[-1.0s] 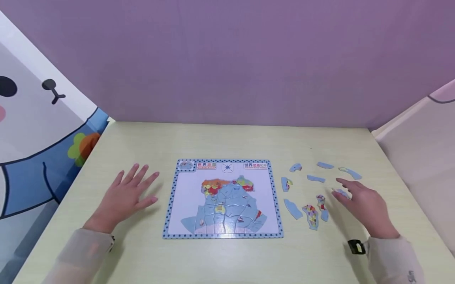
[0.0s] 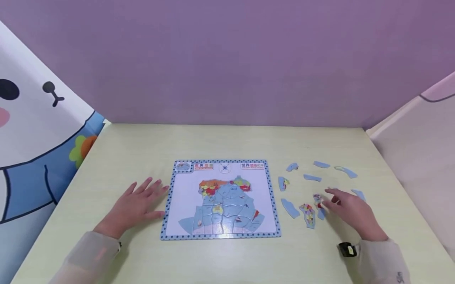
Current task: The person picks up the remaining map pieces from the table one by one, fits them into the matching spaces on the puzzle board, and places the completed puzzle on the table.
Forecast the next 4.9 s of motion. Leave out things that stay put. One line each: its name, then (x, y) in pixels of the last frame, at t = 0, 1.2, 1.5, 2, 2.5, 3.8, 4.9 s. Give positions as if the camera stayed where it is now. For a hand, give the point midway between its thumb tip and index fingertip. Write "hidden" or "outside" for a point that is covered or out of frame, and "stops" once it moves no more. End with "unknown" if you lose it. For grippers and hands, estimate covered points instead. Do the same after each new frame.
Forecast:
left hand: (165, 201) (170, 207) (171, 207) (173, 208) (171, 209) stops
right hand: (323, 197) (351, 205) (348, 203) (347, 202) (345, 203) (344, 202) (348, 203)

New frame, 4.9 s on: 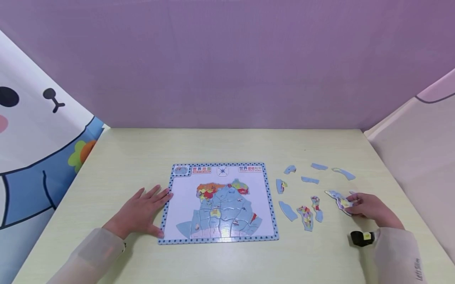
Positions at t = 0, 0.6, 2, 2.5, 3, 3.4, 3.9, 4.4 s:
blue and yellow South America puzzle piece: (341, 200) (340, 201) (323, 198) (316, 198) (305, 199) (301, 199) (291, 199) (286, 200)
right hand: (346, 205) (346, 206) (328, 203) (321, 202) (310, 203) (306, 202) (297, 202) (290, 203)

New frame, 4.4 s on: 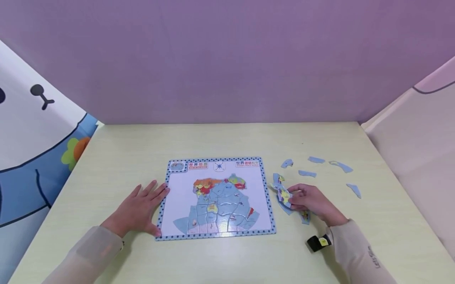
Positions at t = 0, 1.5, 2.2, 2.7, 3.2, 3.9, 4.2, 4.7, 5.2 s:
blue and yellow South America puzzle piece: (283, 195) (274, 197) (266, 198) (261, 199) (259, 200) (256, 201) stops
right hand: (287, 197) (277, 198) (270, 199) (266, 199) (263, 199) (260, 201) (259, 200) stops

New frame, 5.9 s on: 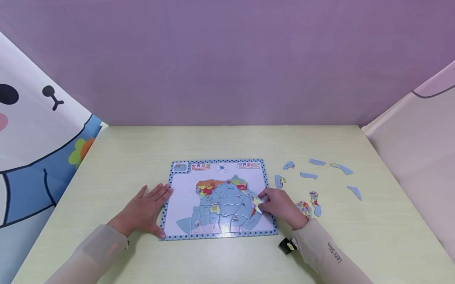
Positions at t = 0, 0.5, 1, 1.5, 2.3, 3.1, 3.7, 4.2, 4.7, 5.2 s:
right hand: (257, 204) (257, 205) (262, 195) (275, 191) (294, 195) (314, 191) (330, 191) (340, 189) (356, 183) (361, 188)

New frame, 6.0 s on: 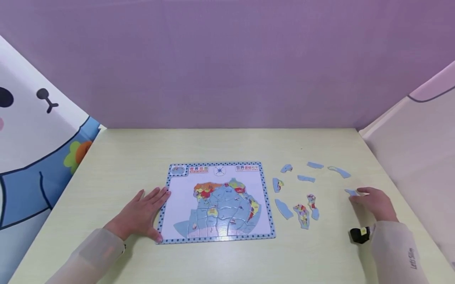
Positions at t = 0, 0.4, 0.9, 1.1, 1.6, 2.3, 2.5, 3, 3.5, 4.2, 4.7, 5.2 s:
tapered light blue ocean puzzle piece: (353, 192) (351, 194) (349, 198) (349, 198) (345, 198) (340, 192) (335, 188) (318, 187) (308, 187) (294, 187) (286, 189) (278, 191)
right hand: (354, 194) (354, 197) (351, 202) (351, 204) (350, 201) (344, 192) (337, 189) (318, 187) (309, 186) (295, 186) (287, 188) (278, 189)

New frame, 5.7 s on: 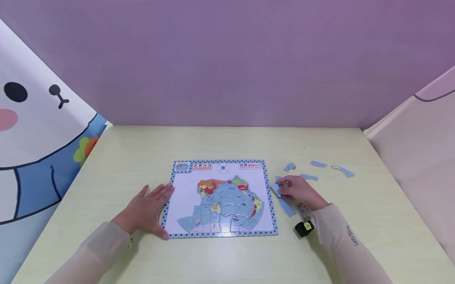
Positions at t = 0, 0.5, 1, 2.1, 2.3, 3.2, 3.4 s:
tapered light blue ocean puzzle piece: (275, 189) (269, 190) (266, 190) (262, 192) stops
right hand: (276, 188) (271, 190) (267, 190) (262, 191) stops

